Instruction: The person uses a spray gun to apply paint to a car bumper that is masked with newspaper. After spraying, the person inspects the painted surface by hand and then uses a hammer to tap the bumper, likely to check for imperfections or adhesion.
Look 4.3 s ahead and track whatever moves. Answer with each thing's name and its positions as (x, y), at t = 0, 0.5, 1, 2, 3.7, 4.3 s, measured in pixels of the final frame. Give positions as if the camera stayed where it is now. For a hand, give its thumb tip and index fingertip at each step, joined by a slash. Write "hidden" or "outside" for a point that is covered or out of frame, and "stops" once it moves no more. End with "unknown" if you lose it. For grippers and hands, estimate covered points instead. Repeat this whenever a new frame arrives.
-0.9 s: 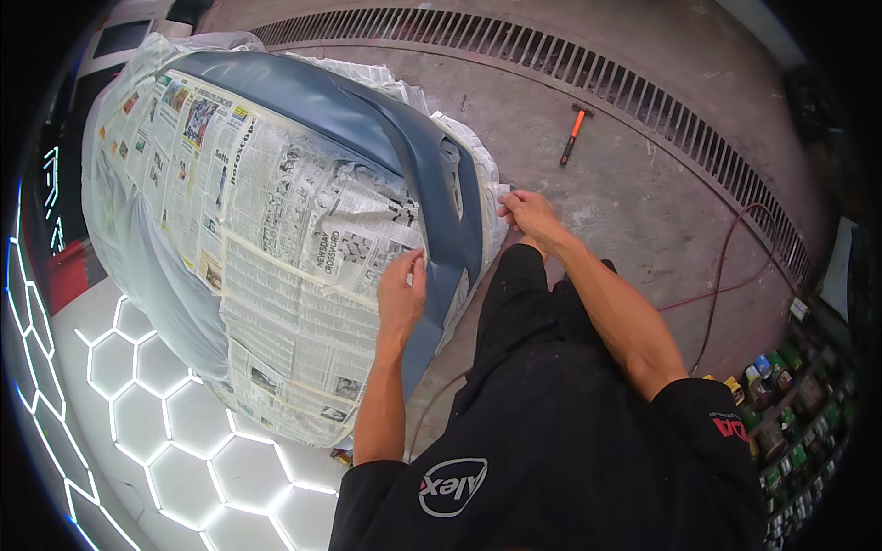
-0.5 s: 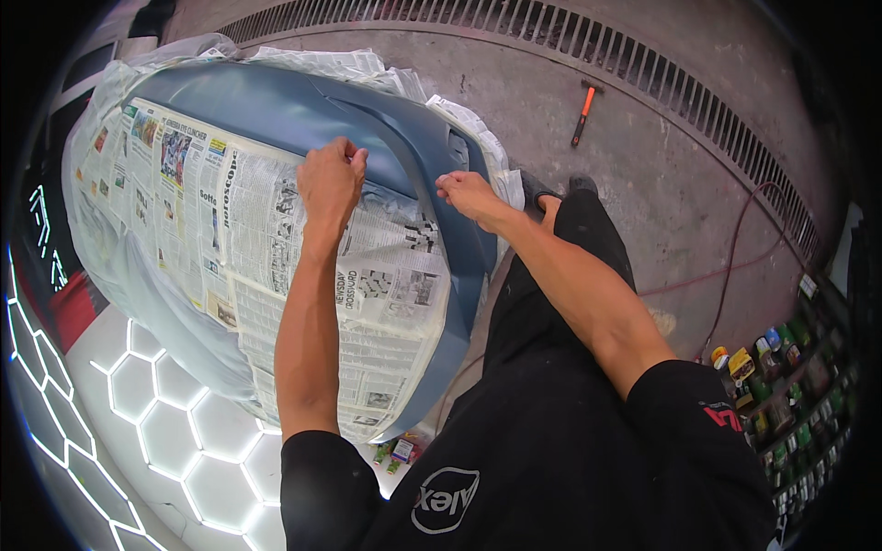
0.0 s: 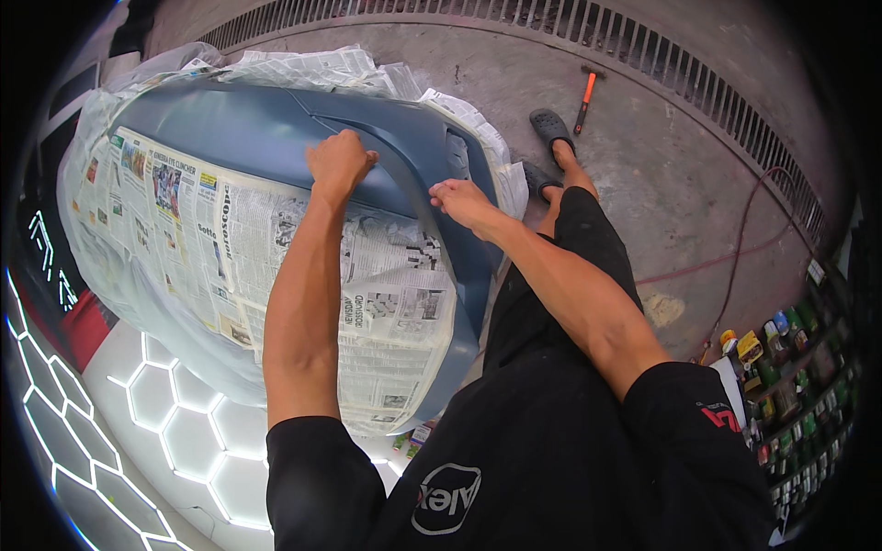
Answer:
left hand: (373, 157)/(355, 154) (376, 163)/(358, 157) (377, 163)/(357, 155) (365, 142)/(352, 156) (538, 269)/(536, 272) (593, 118)/(582, 117)
right hand: (433, 187)/(429, 197) (446, 187)/(441, 197) (414, 197)/(413, 210) (413, 199)/(411, 212) (619, 194)/(629, 187) (704, 241)/(734, 211)

